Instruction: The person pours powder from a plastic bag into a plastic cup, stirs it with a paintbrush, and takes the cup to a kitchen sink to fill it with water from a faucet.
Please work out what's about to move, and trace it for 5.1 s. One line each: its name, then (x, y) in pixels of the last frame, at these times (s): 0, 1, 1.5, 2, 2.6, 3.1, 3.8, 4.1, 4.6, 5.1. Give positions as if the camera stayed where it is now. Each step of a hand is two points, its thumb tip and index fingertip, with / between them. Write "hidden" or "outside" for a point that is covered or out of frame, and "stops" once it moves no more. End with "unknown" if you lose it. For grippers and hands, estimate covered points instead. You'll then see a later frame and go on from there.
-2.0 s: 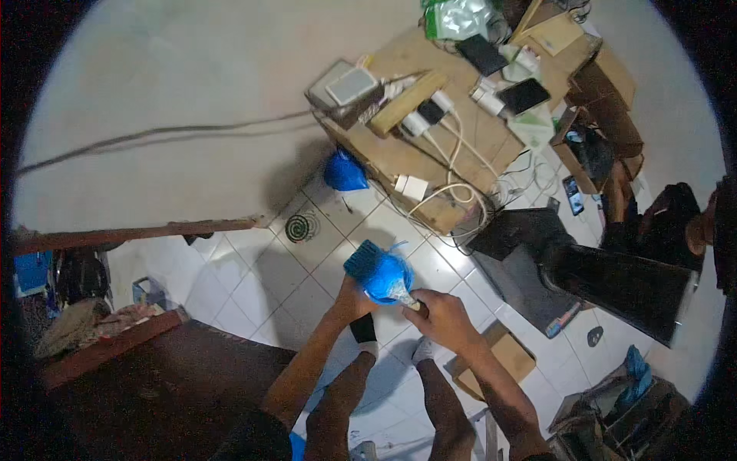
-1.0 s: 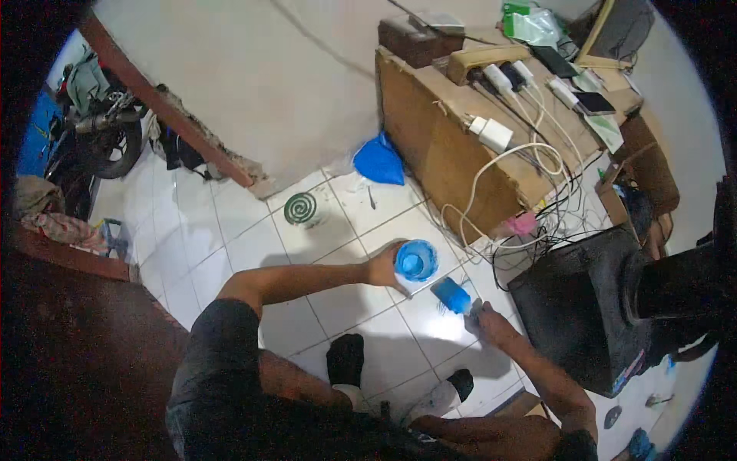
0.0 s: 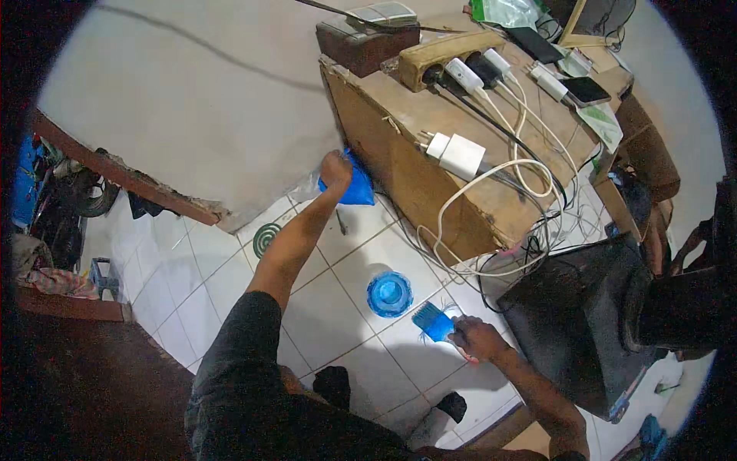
blue-stained plastic cup: (389, 294) (389, 294) (389, 294) (389, 294) (389, 294) (389, 294) (409, 284) (414, 308) (411, 313) (409, 325)
paintbrush with blue bristles: (446, 331) (415, 362) stops
plastic bag of blue powder: (354, 183) (326, 198) (442, 369) (452, 404) (452, 384) (465, 361) (447, 362) (437, 370) (440, 373) (433, 382)
left hand: (347, 157)/(339, 158) (302, 127)/(304, 119) (473, 256)/(480, 232) (484, 277)/(488, 257) (462, 286)/(464, 273) (387, 291)/(391, 245) (409, 309)/(410, 267) (413, 327)/(421, 291) (409, 333)/(417, 296) (405, 340)/(414, 306)
right hand: (451, 337)/(456, 323) (446, 295)/(468, 252) (489, 369)/(435, 220) (460, 379)/(409, 298) (453, 357)/(426, 308) (466, 350)/(446, 314) (441, 360)/(427, 334) (431, 373)/(421, 354) (431, 375)/(425, 359) (423, 382)/(418, 361)

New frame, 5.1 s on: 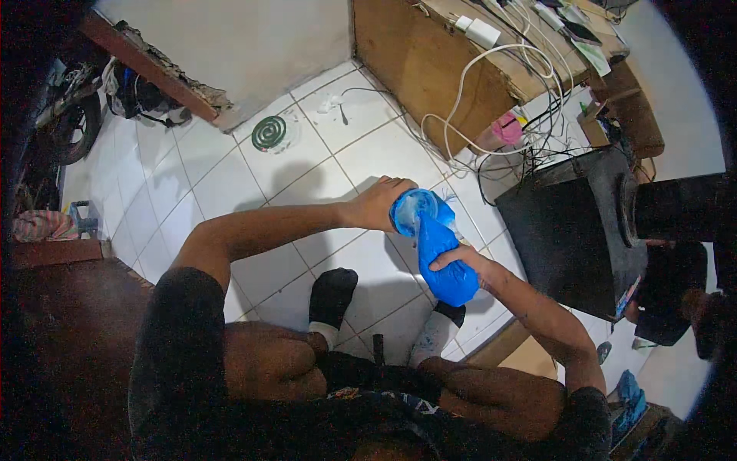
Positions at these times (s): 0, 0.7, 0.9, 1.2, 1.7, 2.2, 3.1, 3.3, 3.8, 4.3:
blue-stained plastic cup: (412, 212) (400, 224) (400, 226) (400, 229) (399, 229) (399, 229) (400, 231) (398, 230) stops
left hand: (408, 228)/(418, 191) (400, 245)/(412, 210) (401, 248)/(412, 215) (401, 251)/(413, 218) (401, 252)/(413, 218) (401, 254)/(413, 217) (403, 257)/(415, 217) (401, 254)/(412, 216) stops

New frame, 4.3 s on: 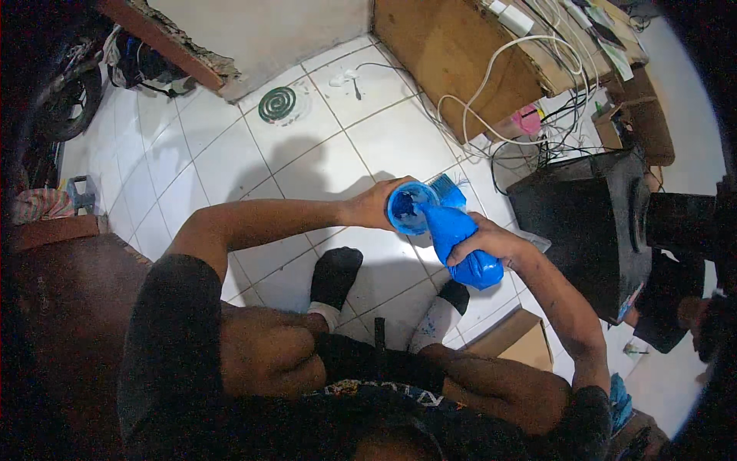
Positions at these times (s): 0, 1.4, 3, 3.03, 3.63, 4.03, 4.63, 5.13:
blue-stained plastic cup: (411, 207) (411, 211) (416, 205) (416, 205) (420, 201) (420, 198) (427, 184) (430, 160)
plastic bag of blue powder: (463, 245) (463, 248) (468, 242) (469, 244) (471, 243) (469, 236) (482, 218) (505, 191)
left hand: (412, 233)/(424, 195) (413, 237)/(426, 197) (417, 231)/(428, 192) (417, 231)/(429, 192) (422, 225)/(432, 186) (421, 225)/(431, 186) (431, 213)/(436, 172) (436, 193)/(435, 150)
right hand: (453, 265)/(441, 231) (454, 263)/(441, 234) (460, 258)/(450, 230) (459, 259)/(450, 230) (464, 262)/(455, 223) (458, 258)/(454, 215) (465, 239)/(480, 181) (481, 208)/(495, 153)

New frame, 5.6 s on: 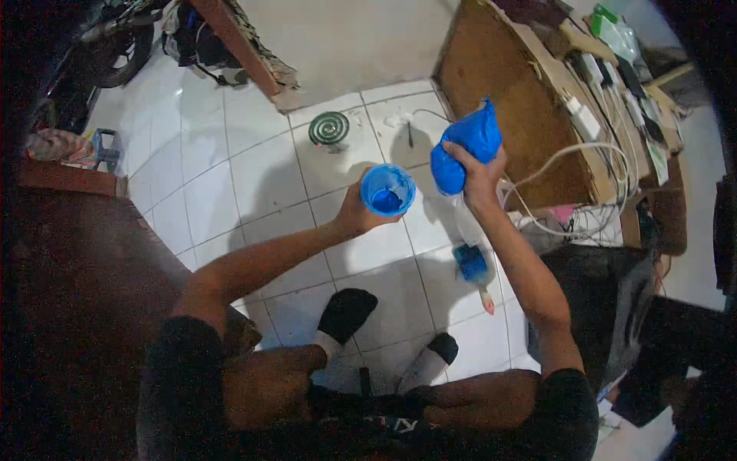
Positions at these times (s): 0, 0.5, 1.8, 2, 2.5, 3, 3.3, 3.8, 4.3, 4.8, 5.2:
blue-stained plastic cup: (387, 191) (335, 185) (372, 203) (391, 197) (506, 181) (570, 104) (547, 93) (447, 225) (463, 232) (560, 148) (544, 114)
paintbrush with blue bristles: (476, 275) (476, 275) (476, 275) (476, 275) (475, 274) (473, 267) (493, 268) (528, 263) (535, 251) (575, 261) (577, 259)
plastic bag of blue powder: (468, 148) (427, 73) (468, 148) stops
left hand: (402, 220)/(394, 178) (361, 204)/(343, 174) (393, 228)/(385, 197) (406, 225)/(405, 189) (510, 189)/(526, 145) (580, 116)/(589, 54) (553, 129)/(558, 75) (448, 256)/(455, 221) (462, 265)/(474, 216) (559, 179)/(587, 118) (574, 84)/(568, 99)
right hand: (446, 146)/(464, 130) (416, 79)/(439, 73) (419, 132)/(441, 114) (459, 205)/(471, 188) (476, 301)/(494, 281) (470, 289)/(485, 275) (491, 285)/(503, 275) (514, 275)/(519, 265) (517, 278)/(527, 269) (548, 281)/(555, 272) (547, 279)/(556, 267)

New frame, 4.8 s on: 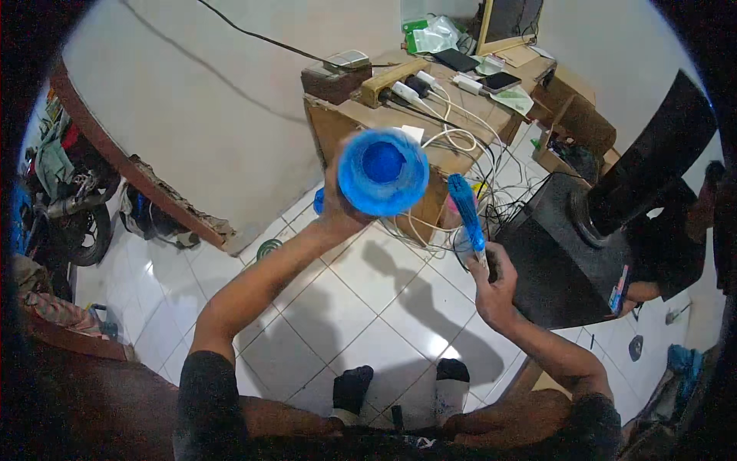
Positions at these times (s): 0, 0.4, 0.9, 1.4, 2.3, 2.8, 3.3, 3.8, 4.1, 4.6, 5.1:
blue-stained plastic cup: (382, 172) (352, 163) (352, 170) (317, 140) (360, 165) (362, 163) (363, 164) (357, 165) (358, 167) (336, 143) (315, 132)
paintbrush with blue bristles: (473, 230) (468, 228) (440, 195) (451, 216) (404, 266) (407, 264) (411, 263) (407, 266) (407, 267) (402, 274) (400, 279)
left hand: (404, 190)/(381, 139) (344, 134)/(371, 137) (347, 136)/(363, 140) (311, 115)/(319, 107) (361, 145)/(355, 126) (355, 145)/(351, 125) (355, 145)/(354, 128) (343, 145)/(346, 130) (343, 147)/(347, 131) (322, 122)/(329, 108) (295, 114)/(302, 98)
right hand: (471, 261)/(473, 251) (465, 260)/(469, 247) (470, 225)/(472, 203) (474, 240)/(477, 224) (427, 275)/(404, 215) (427, 274)/(401, 217) (426, 273)/(402, 215) (427, 277)/(399, 221) (425, 277)/(400, 219) (427, 284)/(407, 233) (423, 291)/(409, 251)

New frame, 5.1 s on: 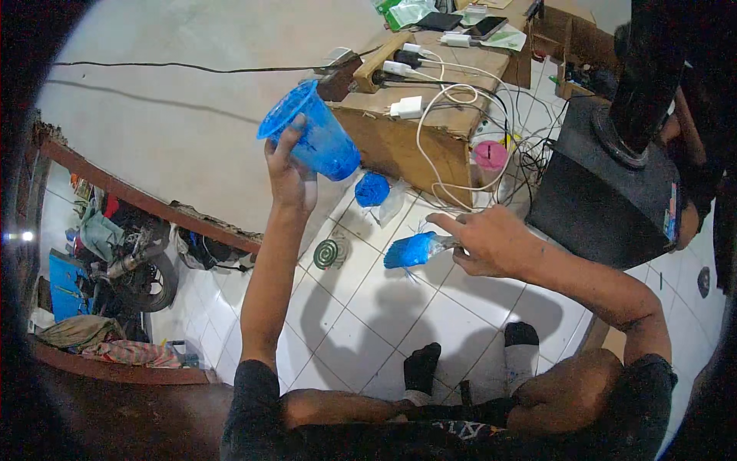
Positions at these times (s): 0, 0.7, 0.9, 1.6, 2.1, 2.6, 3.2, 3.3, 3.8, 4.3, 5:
blue-stained plastic cup: (313, 134) (336, 149) (346, 149) (328, 143) (298, 127) (304, 131) (307, 133) (307, 133) (287, 143) (293, 144) (301, 147)
paintbrush with blue bristles: (428, 245) (425, 250) (431, 248) (429, 257) (429, 244) (397, 233) (394, 233) (395, 233) (384, 236) (395, 236) (395, 240)
left hand: (288, 125)/(293, 109) (319, 141)/(317, 127) (331, 141)/(324, 127) (311, 128)/(310, 113) (258, 105)/(279, 90) (271, 110)/(286, 92) (279, 114)/(290, 97) (277, 115)/(287, 97) (268, 144)/(265, 122) (263, 142)/(260, 128) (272, 143)/(272, 129)
right hand: (462, 254)/(437, 217) (459, 254)/(432, 220) (459, 256)/(437, 227) (460, 265)/(445, 241) (469, 246)/(430, 209) (446, 228)/(376, 171) (440, 229)/(371, 173) (440, 231)/(370, 173) (431, 231)/(365, 177) (434, 234)/(368, 180) (434, 242)/(371, 186)

